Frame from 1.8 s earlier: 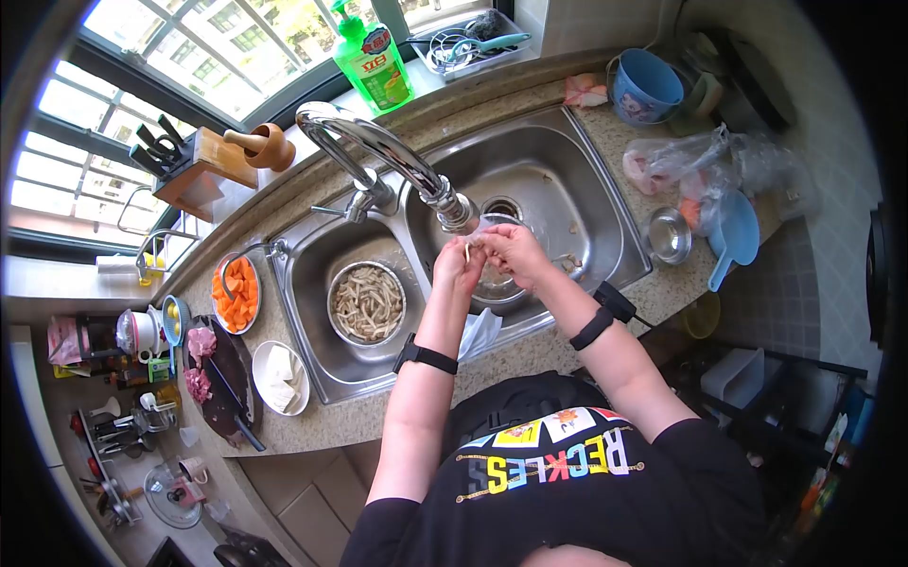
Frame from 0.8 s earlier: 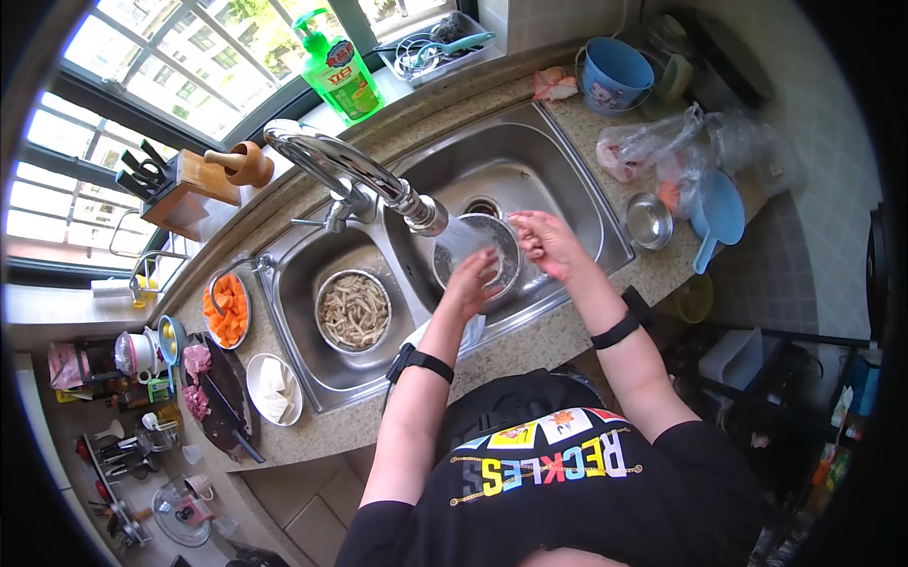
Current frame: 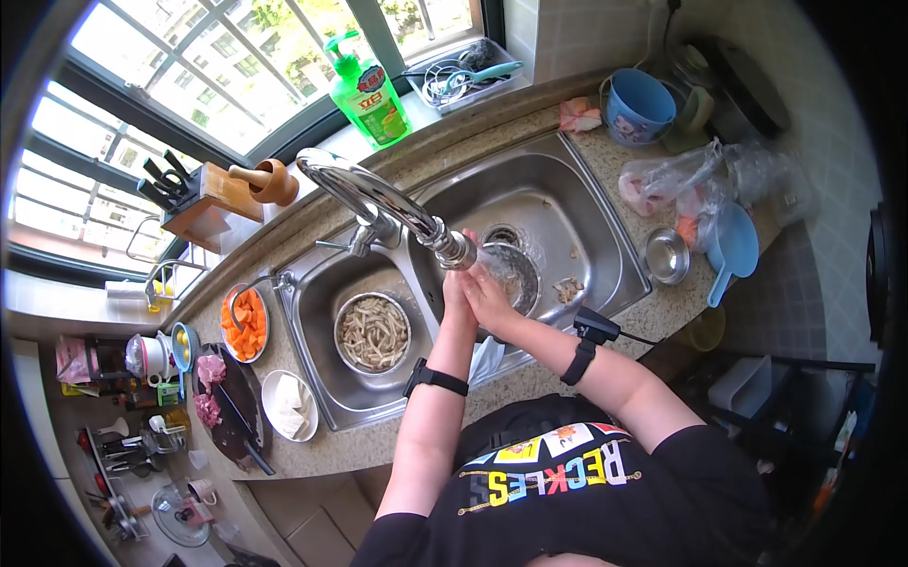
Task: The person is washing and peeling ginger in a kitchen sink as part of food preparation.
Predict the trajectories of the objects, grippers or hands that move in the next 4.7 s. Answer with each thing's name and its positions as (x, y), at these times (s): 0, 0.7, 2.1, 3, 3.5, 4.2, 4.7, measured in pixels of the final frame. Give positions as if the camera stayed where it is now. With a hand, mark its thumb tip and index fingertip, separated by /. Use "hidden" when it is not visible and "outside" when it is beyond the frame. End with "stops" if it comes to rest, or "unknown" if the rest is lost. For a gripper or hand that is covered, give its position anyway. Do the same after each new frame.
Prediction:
left hand: (455, 246)/(463, 229) (449, 253)/(453, 232) (449, 255)/(454, 240) (460, 251)/(469, 228) (476, 250)/(488, 233) (464, 243)/(479, 228) (472, 240)/(479, 234)
right hand: (463, 272)/(461, 246) (455, 274)/(457, 243) (493, 228)/(475, 228) (455, 252)/(462, 219) (473, 239)/(481, 211) (513, 223)/(494, 206) (522, 244)/(502, 237)

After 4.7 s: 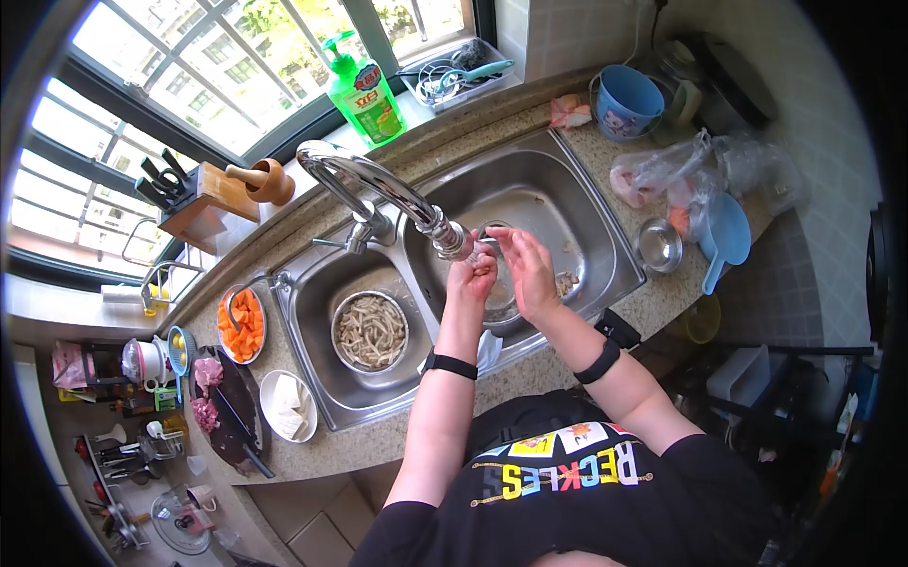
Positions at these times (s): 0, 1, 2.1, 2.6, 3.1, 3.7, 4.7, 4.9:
peeled garlic cloves: (480, 255) hidden hidden hidden hidden (231, 447) stops
left hand: (468, 234)/(474, 228) (346, 260)/(331, 253) (462, 305)/(466, 306) (363, 398)/(370, 395) (222, 458)/(225, 457) (229, 442)/(215, 441) (216, 438)/(212, 429) (267, 418)/(266, 408)
right hand: (517, 233)/(498, 227) (525, 307)/(517, 302) (472, 306)/(465, 297) (387, 403)/(380, 403) (255, 479)/(252, 474) (230, 451)/(229, 448) (294, 448)/(293, 444) (348, 411)/(350, 403)

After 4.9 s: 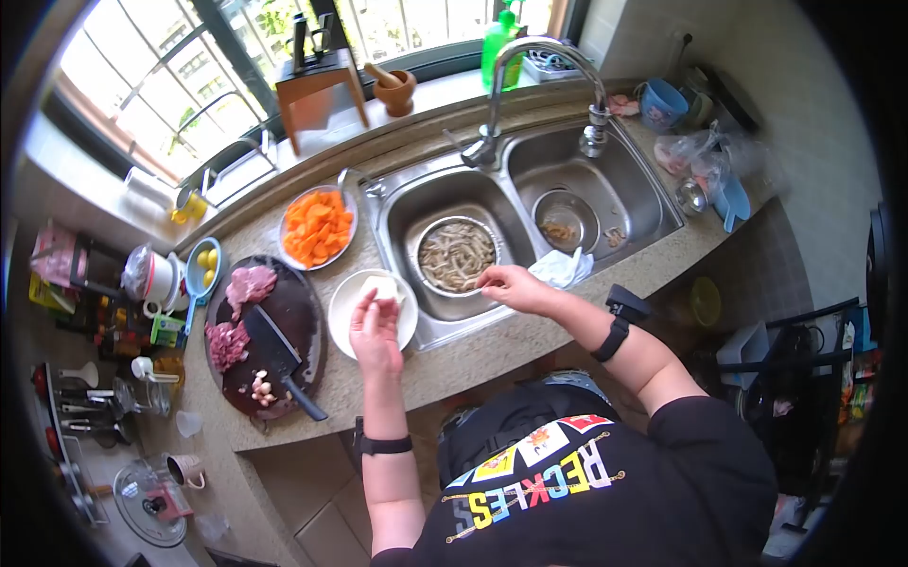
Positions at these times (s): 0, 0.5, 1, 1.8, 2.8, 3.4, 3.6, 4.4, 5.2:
knobby ginger root: (558, 231) (558, 231) (562, 236) (595, 183) (589, 177) (602, 177) (597, 165) (606, 164) (614, 151)
left hand: (373, 301)/(373, 288) (558, 224)/(557, 219) (542, 217)/(541, 212) (459, 131)/(439, 134) (575, 161)/(574, 161) (593, 162)/(592, 165) (604, 172)/(590, 163) (603, 160)/(602, 168) (590, 155)/(588, 158)
right hand: (483, 289)/(480, 285) (582, 220)/(581, 218) (555, 231)/(554, 226) (593, 184)/(590, 188) (583, 168)/(579, 170) (580, 154)/(578, 169) (585, 160)/(580, 164) (590, 147)/(584, 162) (612, 143)/(605, 151)

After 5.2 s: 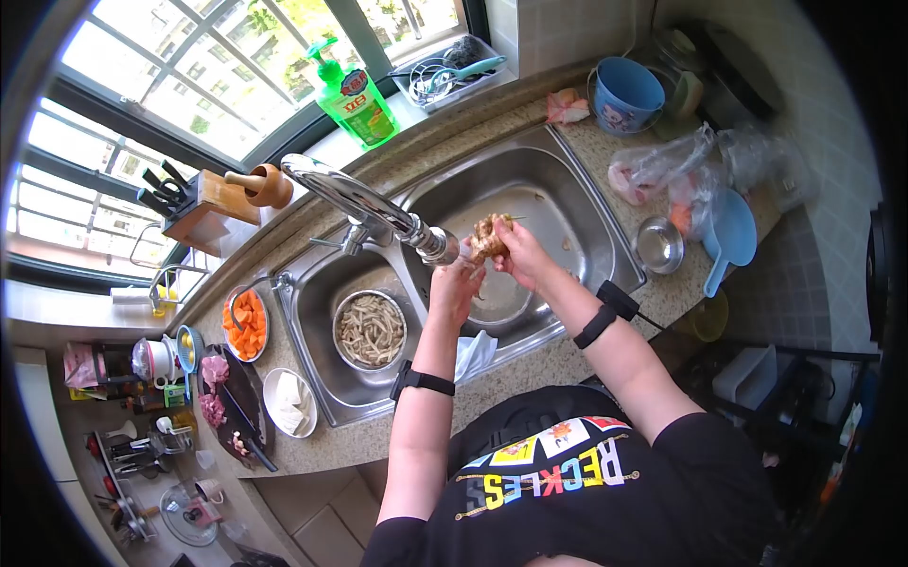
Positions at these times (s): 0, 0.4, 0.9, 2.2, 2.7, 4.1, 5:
knobby ginger root: (490, 237) (479, 266) (462, 267) (469, 247) (472, 252) (469, 245) (461, 262)
metal peeler: hidden hidden hidden hidden hidden (427, 89) (410, 170)
teal-handled brush: (475, 68) (475, 68) (475, 68) (442, 62) (465, 75) (476, 68) (476, 68)
left hand: (462, 241)/(467, 239) (472, 244)/(475, 249) (452, 242)/(466, 238) (473, 257)/(473, 245) (475, 263)/(481, 258) (468, 249)/(472, 247) (456, 258)/(461, 255)
right hand: (500, 214)/(493, 224) (476, 226)/(479, 246) (484, 214)/(482, 210) (465, 66)/(466, 54) (475, 82)/(480, 72) (429, 95)/(425, 83) (426, 150)/(426, 154)

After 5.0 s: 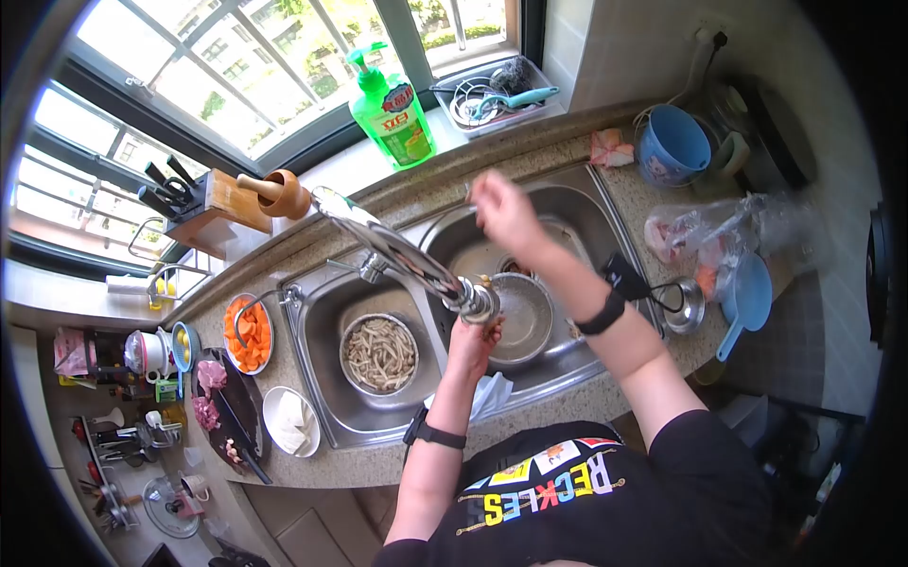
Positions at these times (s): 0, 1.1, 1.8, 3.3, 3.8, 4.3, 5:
knobby ginger root: (491, 309) (491, 345) (482, 331) (491, 333) (487, 332) (495, 330) (502, 330)
metal peeler: (454, 211) (507, 345) (496, 323) hidden (509, 292) (507, 315) (502, 328)
left hand: (487, 305)/(491, 300) (499, 351)/(501, 351) (490, 333)/(487, 335) (498, 341)/(485, 339) (493, 339)/(482, 329) (497, 347)/(492, 331) (497, 346)/(496, 330)
right hand: (475, 192)/(474, 196) (519, 351)/(517, 347) (511, 333)/(507, 326) (514, 322)/(515, 315) (515, 305)/(520, 302) (501, 319)/(523, 328) (505, 332)/(530, 335)

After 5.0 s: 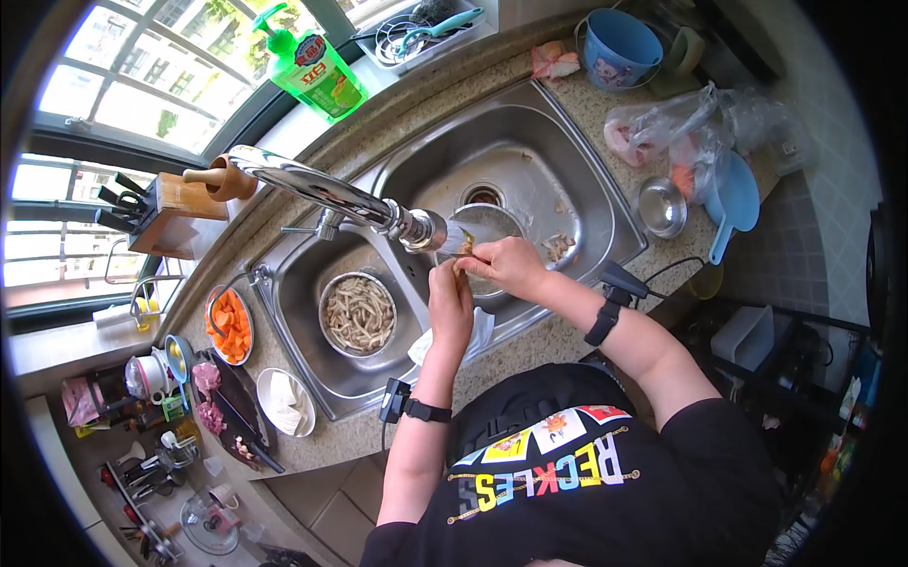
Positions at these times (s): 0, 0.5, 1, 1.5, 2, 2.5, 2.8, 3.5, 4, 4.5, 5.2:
metal peeler: (461, 255) (491, 234) (536, 220) (466, 243) (476, 237) (458, 253) (464, 257) (479, 246) stops
left hand: (461, 276)/(456, 259) (460, 268)/(452, 254) (441, 244)/(452, 240) (461, 257)/(464, 253) (464, 268)/(435, 244) (461, 265)/(452, 252) (466, 268)/(453, 257) (467, 276)/(457, 266) (469, 277)/(459, 266) (462, 276)/(456, 264) (454, 277)/(453, 264)
right hand: (463, 258)/(494, 258) (474, 217)/(471, 223) (522, 237)/(541, 211) (480, 246)/(483, 242) (471, 238)/(488, 236) (489, 255)/(484, 251) (495, 261)/(491, 256) (504, 249)/(500, 244) (507, 251)/(499, 246) (500, 268)/(497, 264) (502, 249)/(499, 245)

